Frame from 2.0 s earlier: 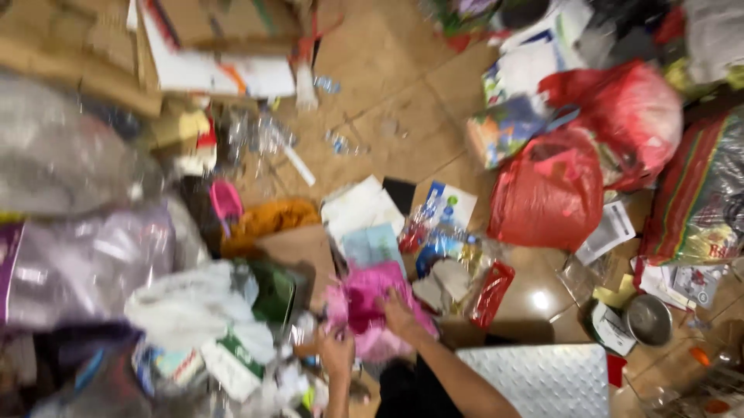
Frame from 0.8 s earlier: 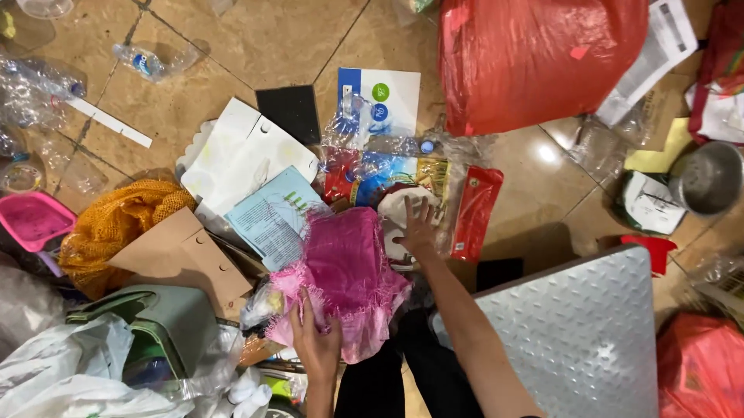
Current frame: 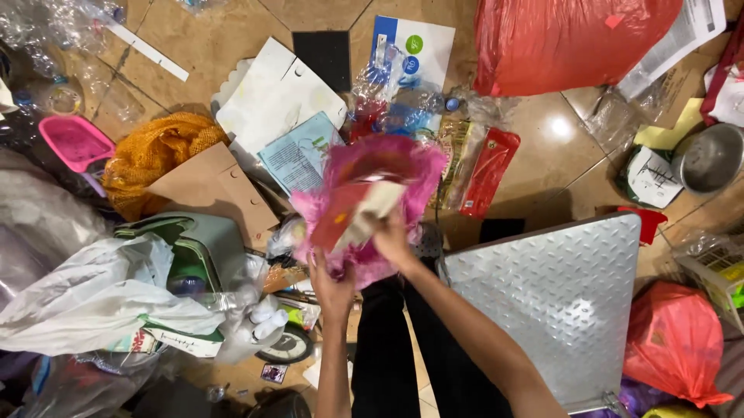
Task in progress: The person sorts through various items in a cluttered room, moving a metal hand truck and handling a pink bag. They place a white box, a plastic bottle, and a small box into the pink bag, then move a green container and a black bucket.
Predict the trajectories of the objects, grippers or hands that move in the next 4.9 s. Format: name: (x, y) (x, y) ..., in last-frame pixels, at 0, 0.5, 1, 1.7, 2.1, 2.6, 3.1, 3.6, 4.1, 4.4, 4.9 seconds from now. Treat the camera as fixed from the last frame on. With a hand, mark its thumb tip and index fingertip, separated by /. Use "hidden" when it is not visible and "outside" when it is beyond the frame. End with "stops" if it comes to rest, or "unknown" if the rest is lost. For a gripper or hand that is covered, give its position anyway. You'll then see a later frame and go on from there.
pink woven sack: (372, 203) (370, 257) (367, 229) (354, 221) (352, 244) (357, 242) (358, 219) (365, 248) (371, 224) stops
red and white flattened carton: (363, 209) hidden hidden (351, 234) (360, 231) (370, 228) (363, 251) (374, 255) (374, 239) stops
colorful plastic pouch bunched with a clear bottle: (448, 151) (448, 151) (448, 151) (448, 151) (448, 151) (448, 151) (448, 151) (448, 151) (448, 151) (427, 158) (454, 174)
left hand: (351, 264)/(318, 237) (345, 288)/(321, 253) (354, 285)/(321, 252) (341, 271)/(317, 233) (343, 294)/(326, 257) (343, 306)/(312, 296) (320, 243)/(315, 232) (336, 297)/(329, 279) (345, 279)/(344, 254) (345, 280)/(346, 250) (353, 283)/(351, 252)
right hand: (370, 215)/(373, 206) (357, 265)/(355, 260) (364, 229)/(360, 216) (362, 245)/(357, 226) (360, 270)/(350, 267) (389, 227)/(378, 211) (369, 250)/(355, 243) (407, 218)/(409, 204) (412, 151)/(408, 98) (424, 158)/(418, 128) (460, 154)/(477, 138)

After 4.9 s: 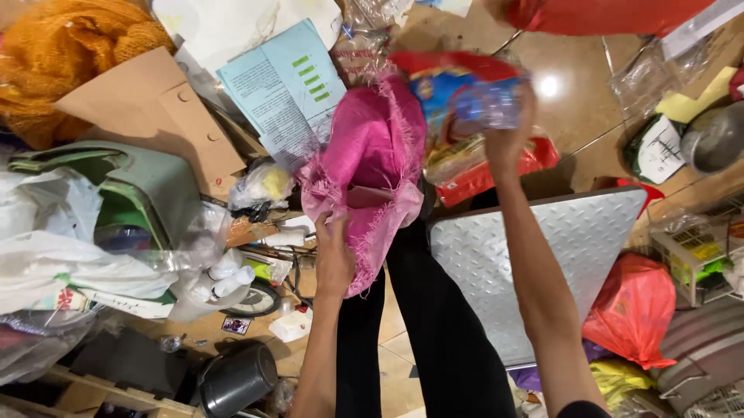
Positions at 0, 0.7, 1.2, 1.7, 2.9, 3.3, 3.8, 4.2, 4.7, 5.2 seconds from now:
pink woven sack: (366, 174) (353, 158) (315, 237) (304, 220) (291, 235) (287, 207) (317, 177) (323, 183) (313, 182) (299, 173)
colorful plastic pouch bunched with a clear bottle: (477, 125) (326, 178) (333, 196) (338, 202) (298, 216) (299, 179) (331, 208) (344, 202) (337, 189) (324, 176)
light blue leaflet and white cardboard bundle: (270, 64) (270, 64) (270, 64) (270, 64) (270, 64) (270, 64) (270, 64) (270, 64) (250, 44) (247, 40)
left hand: (342, 248)/(342, 211) (294, 213)/(285, 193) (308, 276)/(297, 230) (309, 292)/(298, 249) (234, 352)/(212, 306) (293, 315)/(271, 266) (323, 244)/(289, 220) (319, 261)/(291, 240) (314, 257)/(286, 237) (307, 256)/(277, 235)
right hand: (490, 100)/(517, 81) (365, 203)/(372, 164) (345, 231)/(336, 216) (314, 241)/(308, 223) (348, 156)/(387, 131) (308, 110)/(311, 104) (448, 119)/(427, 124) outside (259, 55)/outside (269, 47)/outside

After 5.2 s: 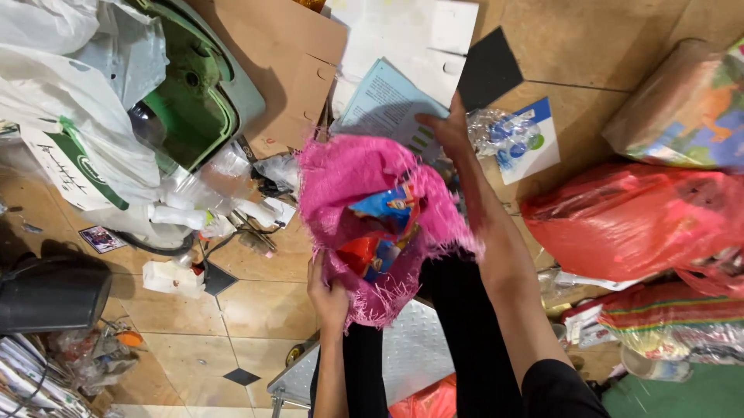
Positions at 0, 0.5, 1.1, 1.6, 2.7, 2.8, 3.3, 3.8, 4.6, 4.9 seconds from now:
pink woven sack: (374, 221) (405, 207) (372, 262) (371, 263) (437, 192) (445, 182) (452, 204) (366, 212) (336, 204) (378, 185)
colorful plastic pouch bunched with a clear bottle: (381, 230) (403, 226) hidden hidden (449, 226) (455, 225) (445, 239) (450, 228) (399, 255) (439, 223)
light blue leaflet and white cardboard bundle: (395, 87) (733, 40) (349, 209) (352, 248) (331, 234) (331, 228) (362, 178) (421, 167) (452, 162) (363, 211)
left hand: (333, 282)/(323, 250) (349, 301)/(339, 256) (325, 245)/(311, 218) (303, 256)/(279, 217) (354, 263)/(343, 245) (360, 257)/(349, 243) (378, 261)/(353, 244) (382, 265)/(375, 242) (282, 247)/(271, 222) (282, 220)/(262, 202)
right hand: (417, 120)/(436, 86) (694, 81)/outside (400, 255)/(417, 222) (451, 276)/(453, 256) (362, 248)/(369, 221) (366, 245)/(386, 215) (347, 251)/(370, 221) (390, 210)/(396, 203) (422, 203)/(431, 180) (392, 231)/(385, 229)

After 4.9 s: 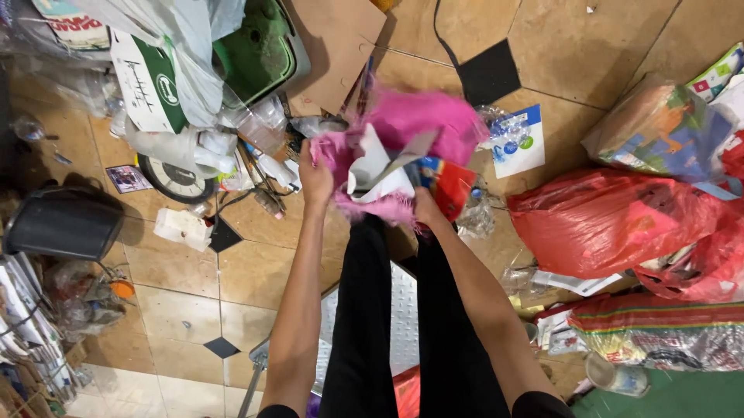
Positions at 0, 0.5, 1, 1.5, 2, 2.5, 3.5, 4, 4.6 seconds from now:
pink woven sack: (401, 145) (382, 168) (379, 164) (368, 154) (381, 171) (362, 173) (400, 139) (407, 133) (396, 128)
colorful plastic pouch bunched with a clear bottle: (446, 183) (431, 188) (414, 196) (422, 181) (413, 208) hidden hidden hidden hidden
light blue leaflet and white cardboard bundle: (384, 168) (367, 178) (377, 178) (369, 175) (365, 183) (324, 210) (375, 165) hidden hidden
crumpled clear plastic with blue cap: (477, 214) (477, 214) (477, 214) (477, 214) (477, 214) (477, 214) (484, 215) (498, 169) (484, 156)
left hand: (323, 155)/(309, 138) (338, 197)/(321, 187) (335, 207)/(325, 185) (336, 193)/(313, 178) (320, 202)/(309, 193) (348, 229)/(347, 217) (362, 184)/(351, 174) (372, 168)/(362, 165) (370, 176)/(358, 171)
right hand: (403, 193)/(396, 192) (388, 201)/(392, 173) (434, 183)/(436, 178) (429, 162)/(433, 156) (432, 206)/(437, 208) (354, 219)/(355, 210) (479, 224)/(502, 230) (486, 177)/(499, 171) (487, 138)/(534, 122)

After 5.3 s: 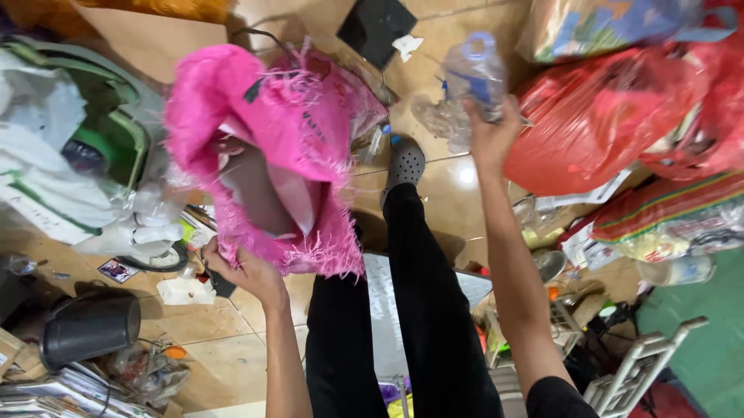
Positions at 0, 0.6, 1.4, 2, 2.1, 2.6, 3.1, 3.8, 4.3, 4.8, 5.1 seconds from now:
pink woven sack: (273, 157) (238, 167) (225, 204) (238, 196) (238, 195) (232, 199) (226, 225) outside (180, 411) (226, 344) (226, 340)
light blue leaflet and white cardboard bundle: (265, 192) (209, 137) hidden hidden hidden hidden hidden hidden hidden hidden hidden
crumpled clear plastic with blue cap: (444, 118) (274, 211) (277, 255) hidden hidden hidden (285, 251) outside (230, 381) (263, 329) (257, 330)
blue and white dotted card with crushed bottle: (474, 79) (246, 159) (242, 217) (288, 200) (279, 199) (287, 185) (235, 235) outside (177, 397) (225, 331) (219, 333)
crumpled clear and black plastic bag: (259, 173) (259, 173) (259, 173) (259, 173) (259, 173) (259, 173) (259, 173) (259, 173) (259, 173) (274, 187) (275, 176)
left hand: (233, 241)/(224, 236) (173, 248)/(158, 239) (168, 276)/(159, 271) (294, 216)/(272, 212) (307, 211)/(269, 192) (287, 196)/(275, 179) (255, 245)/(240, 232) outside outside/(242, 417) (269, 378)/(259, 399) (261, 389)/(259, 400)
right hand: (464, 102)/(481, 97) (255, 202)/(256, 181) (274, 252)/(272, 213) (284, 173)/(297, 166) (293, 174)/(304, 165) (279, 234)/(284, 224) (226, 268)/(225, 255) outside (179, 400)/(177, 391) (254, 233)/(217, 219) (249, 221)/(234, 209)

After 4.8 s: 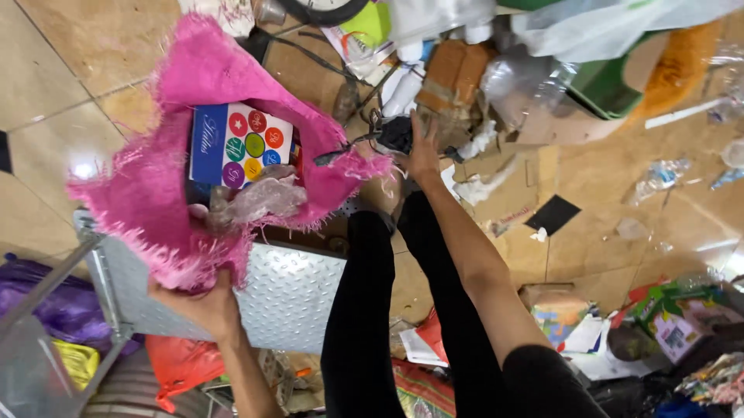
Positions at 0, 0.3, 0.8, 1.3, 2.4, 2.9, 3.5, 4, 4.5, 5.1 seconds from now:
pink woven sack: (221, 157) (238, 159) (214, 167) (182, 191) (236, 158) (254, 139) (284, 139) (248, 161) (203, 197) (211, 211)
crumpled clear plastic with blue cap: (258, 200) (255, 193) (230, 210) (193, 228) hidden hidden hidden hidden hidden hidden
blue and white dotted card with crushed bottle: (242, 146) (238, 140) (205, 158) (164, 177) hidden hidden hidden hidden hidden hidden
crumpled clear and black plastic bag: (398, 134) (394, 126) (398, 121) (215, 168) hidden hidden hidden hidden hidden hidden
brown taped cardboard piece: (451, 81) (451, 81) (451, 81) (451, 81) (451, 81) (449, 76) (441, 90) (576, 124) (302, 175) (264, 168)
left hand: (224, 264)/(159, 262) (196, 263)/(155, 262) (161, 280)/(158, 270) (140, 294)/(142, 286) (239, 218)/(250, 231) (273, 197)/(271, 193) (293, 189)/(284, 193) (201, 226)/(222, 215) (149, 242)/(176, 233) (177, 256)/(175, 240)
right hand: (395, 157)/(417, 114) (400, 142)/(414, 122) (432, 173)/(485, 131) (291, 199)/(269, 148) (429, 149)/(459, 132) (437, 76)/(488, 69) (430, 106)/(467, 91) (570, 185)/(619, 139) (319, 196)/(316, 174) (271, 186)/(278, 141)

